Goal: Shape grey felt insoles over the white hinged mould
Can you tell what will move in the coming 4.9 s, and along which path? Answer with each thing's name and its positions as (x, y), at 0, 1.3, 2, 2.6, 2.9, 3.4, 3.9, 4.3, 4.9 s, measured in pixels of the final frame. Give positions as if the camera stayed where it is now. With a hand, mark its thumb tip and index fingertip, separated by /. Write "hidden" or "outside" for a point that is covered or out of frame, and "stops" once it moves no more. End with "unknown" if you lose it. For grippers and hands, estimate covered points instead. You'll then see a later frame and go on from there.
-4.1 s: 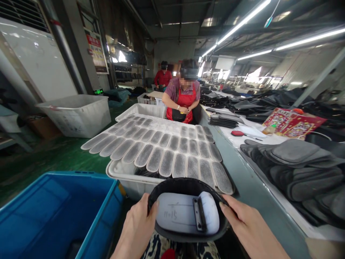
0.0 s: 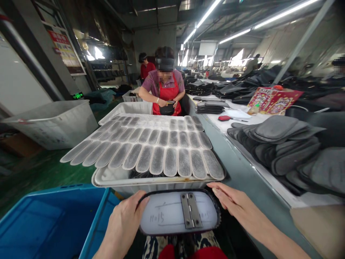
black leather pouch shell: (181, 191) (177, 191) (178, 192) (178, 190) (175, 190) (174, 193) (176, 193) (175, 191) (182, 190)
left hand: (143, 198)/(146, 199) (147, 198)/(148, 201) (138, 208)/(140, 214) (156, 203)/(158, 192) (212, 223)/(218, 213) (218, 245)/(218, 221) (183, 238)/(186, 240) (187, 233)/(185, 238) (140, 201)/(137, 219)
right hand: (214, 190)/(207, 189) (199, 192)/(201, 191) (214, 201)/(217, 214) (211, 198)/(220, 214) (211, 198)/(218, 215) (216, 202)/(218, 216) (214, 239)/(210, 233) (202, 229)/(214, 230) (209, 199)/(207, 196)

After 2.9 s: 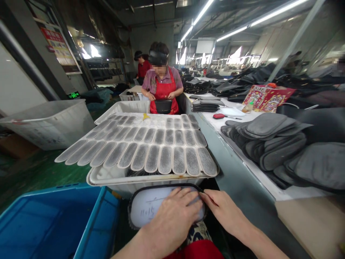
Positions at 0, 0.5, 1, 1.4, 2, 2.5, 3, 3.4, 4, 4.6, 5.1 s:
black leather pouch shell: (166, 185) (165, 188) (166, 188) (166, 186) (173, 185) (173, 186) (174, 185) (174, 184) (175, 181) (169, 185) (168, 186)
left hand: (198, 215)/(205, 206) (204, 235)/(205, 213) (171, 230)/(174, 231) (176, 225)/(173, 229) (131, 196)/(128, 212) (131, 193)/(127, 213) (130, 203)/(129, 212) (128, 201)/(129, 211) (131, 196)/(130, 208) (134, 197)/(136, 201) (134, 196)/(134, 205)
right hand: (201, 192)/(207, 208) (205, 196)/(206, 209) (201, 230)/(197, 224) (189, 220)/(200, 222) (199, 193)/(198, 191) (198, 194)/(199, 193) (199, 191)/(199, 192) (200, 191)/(198, 192) (200, 191)/(198, 191) (207, 185)/(207, 199) (200, 193)/(207, 210)

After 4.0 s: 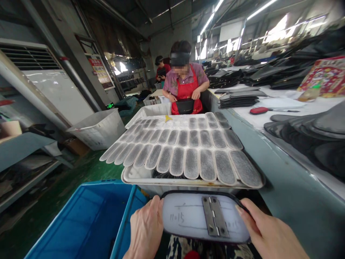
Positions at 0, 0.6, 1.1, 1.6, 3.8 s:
black leather pouch shell: (204, 192) (196, 196) stops
left hand: (156, 203)/(156, 215) (159, 204)/(161, 208) (159, 203)/(159, 212) (155, 207)/(159, 214) (156, 200)/(160, 199)
right hand: (239, 209)/(235, 208) (250, 203)/(250, 223) (240, 214)/(253, 238) (242, 217)/(252, 236) (240, 218)/(248, 229)

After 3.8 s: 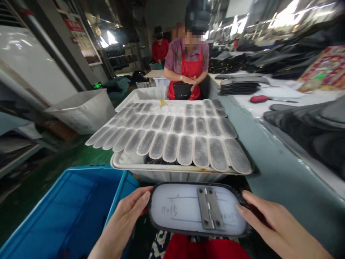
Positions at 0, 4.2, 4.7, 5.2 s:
black leather pouch shell: (197, 184) (205, 184) (207, 183) (197, 182)
left hand: (154, 189)/(157, 187) (154, 189)/(151, 210) (155, 197)/(154, 209) (155, 200)/(155, 204)

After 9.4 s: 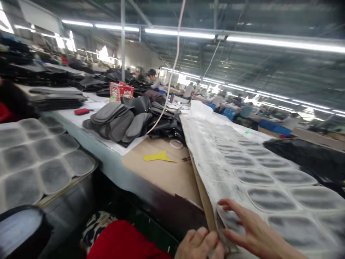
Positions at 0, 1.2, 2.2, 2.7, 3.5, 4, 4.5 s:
black leather pouch shell: (35, 241) (35, 241) (35, 241) outside outside outside outside

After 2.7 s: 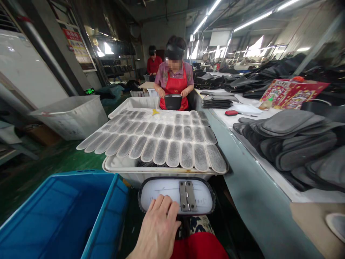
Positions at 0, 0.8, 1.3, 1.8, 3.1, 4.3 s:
black leather pouch shell: (176, 178) (178, 187) (172, 187) (171, 186) (166, 181) (164, 179)
left hand: (169, 217)/(177, 215) (177, 207)/(177, 210) (169, 204)/(176, 200) (188, 203)/(192, 194) (208, 208)/(212, 199) (204, 206)/(213, 200)

